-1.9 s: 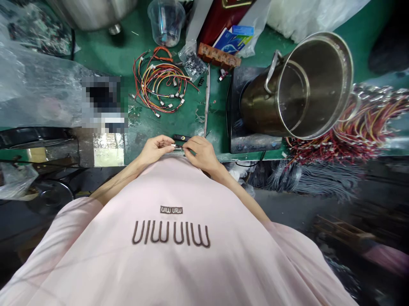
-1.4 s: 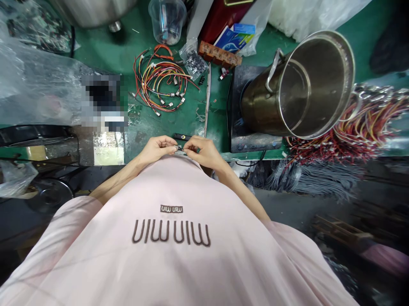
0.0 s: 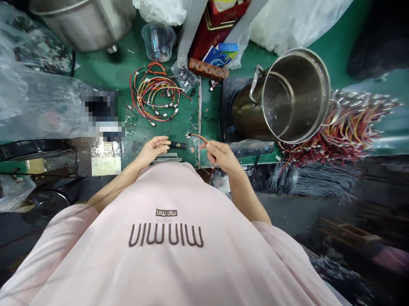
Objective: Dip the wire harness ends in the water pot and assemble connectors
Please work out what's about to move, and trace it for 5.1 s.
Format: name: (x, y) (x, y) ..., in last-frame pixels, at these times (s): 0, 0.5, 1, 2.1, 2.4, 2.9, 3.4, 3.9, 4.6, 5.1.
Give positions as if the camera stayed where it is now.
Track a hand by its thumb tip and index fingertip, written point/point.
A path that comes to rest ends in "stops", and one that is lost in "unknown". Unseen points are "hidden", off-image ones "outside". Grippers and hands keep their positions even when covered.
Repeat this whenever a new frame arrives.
red, yellow and black wire harness: (204, 140) (199, 134) hidden (196, 136) stops
red, yellow and black wire harness: hidden hidden (162, 106) (175, 150) (179, 158) (190, 162) (194, 162) (196, 167) (195, 169) (194, 174)
left hand: (169, 147)/(168, 140) (165, 148)/(164, 145) (162, 147)/(161, 145) (177, 158)/(176, 164) (174, 159)/(175, 157) (172, 146)/(177, 144) (181, 150)/(179, 139) (185, 155)/(189, 148) (181, 158)/(184, 150) (182, 164)/(188, 157)
right hand: (206, 144)/(199, 149) (199, 137)/(202, 135) (166, 107)/(164, 106) (171, 154)/(178, 160) (185, 159)/(184, 167) (194, 166)/(188, 166) (203, 168)/(200, 168) (199, 165)/(195, 170) (198, 169)/(194, 167) (191, 168)/(192, 171)

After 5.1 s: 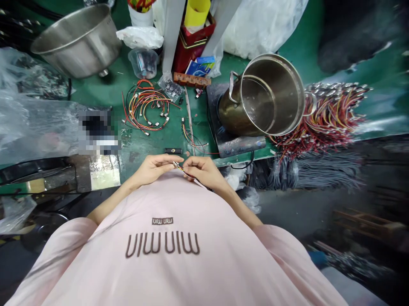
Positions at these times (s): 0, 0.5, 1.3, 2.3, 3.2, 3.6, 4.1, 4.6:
red, yellow and black wire harness: (188, 174) (188, 171) (188, 175) (188, 170) (184, 165) stops
left hand: (175, 166)/(181, 160) (174, 163)/(178, 156) (173, 166)/(178, 160) (176, 164)/(179, 157) (170, 160)/(173, 152) (175, 160)/(176, 154) (175, 161)/(175, 154) (172, 158)/(173, 153)
right hand: (184, 169)/(185, 172) (189, 169)/(189, 168) (191, 170)/(185, 174) (184, 164)/(180, 168) (190, 165)/(186, 169) (187, 164)/(185, 167) (183, 163)/(180, 165) (188, 164)/(185, 163)

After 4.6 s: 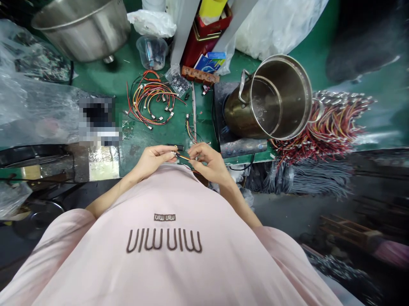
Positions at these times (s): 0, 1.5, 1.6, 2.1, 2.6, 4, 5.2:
left hand: (176, 154)/(176, 149) (178, 154)/(177, 157) (179, 155)/(177, 157) (180, 158)/(178, 158) (177, 154)/(175, 157) (176, 151)/(175, 153) (176, 158)/(176, 150)
right hand: (192, 161)/(189, 159) (192, 161)/(188, 165) (190, 161)/(187, 164) (184, 160)/(183, 164) (189, 159)/(187, 163) (183, 159)/(183, 160) (185, 159)/(184, 163)

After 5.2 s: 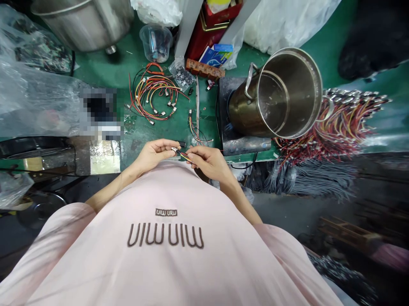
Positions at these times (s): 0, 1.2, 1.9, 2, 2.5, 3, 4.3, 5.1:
red, yellow and black wire harness: (187, 157) (198, 155) (202, 153) (204, 154) (205, 155) (202, 160) (205, 149) (184, 158)
left hand: (178, 153)/(178, 146) (163, 143)/(162, 137) (182, 149)/(183, 145) (193, 157)/(194, 153) (201, 159)/(200, 162) (184, 162)/(183, 162) (171, 146)/(178, 147) (178, 153)/(181, 151)
right hand: (187, 155)/(186, 159) (231, 158)/(214, 153) (211, 164)/(202, 143) (208, 163)/(200, 141) (199, 164)/(193, 133) (228, 164)/(222, 143) (238, 165)/(240, 158) (184, 158)/(182, 161)

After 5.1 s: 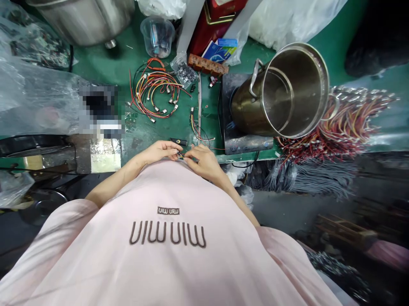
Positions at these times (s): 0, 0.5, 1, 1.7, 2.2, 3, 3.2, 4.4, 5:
red, yellow and black wire harness: (185, 157) (184, 157) (187, 154) (185, 147) (182, 149) (203, 131) (199, 128) (202, 132) (202, 132)
red, yellow and black wire harness: hidden hidden hidden hidden hidden hidden hidden (177, 124) (186, 143)
left hand: (179, 153)/(182, 150) (181, 153)/(184, 151) (182, 152)/(183, 150) (189, 149)/(186, 145) (183, 149)/(183, 146) (170, 143)/(171, 141) (161, 135)/(161, 132) (176, 93)/(175, 89) (180, 127)/(182, 123)
right hand: (186, 158)/(183, 160) (186, 155)/(184, 160) (182, 154)/(182, 157) (183, 152)/(184, 151) (183, 151)/(181, 156) (202, 124)/(203, 124) (198, 127)/(203, 126) (171, 134)/(170, 131) (187, 148)/(187, 158)

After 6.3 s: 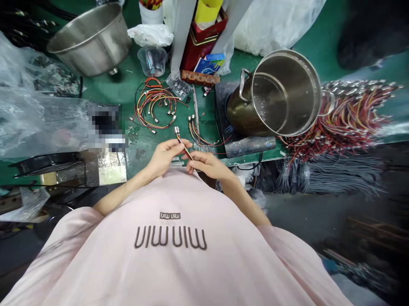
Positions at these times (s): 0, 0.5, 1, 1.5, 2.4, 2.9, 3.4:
red, yellow and black wire harness: (190, 158) (192, 159) (193, 159) (193, 162) (189, 161) (192, 164) (194, 166)
left hand: (186, 145)/(187, 143) (181, 145)/(184, 139) (183, 150)/(185, 146) (186, 156)/(187, 150) (185, 158)/(185, 151) (183, 159)/(185, 152) (183, 161)/(185, 156)
right hand: (189, 163)/(187, 166) (191, 161)/(187, 163) (195, 162)/(191, 163) (195, 162)/(194, 165) (188, 161)/(190, 161) (193, 161)/(193, 162) (197, 167)/(197, 165)

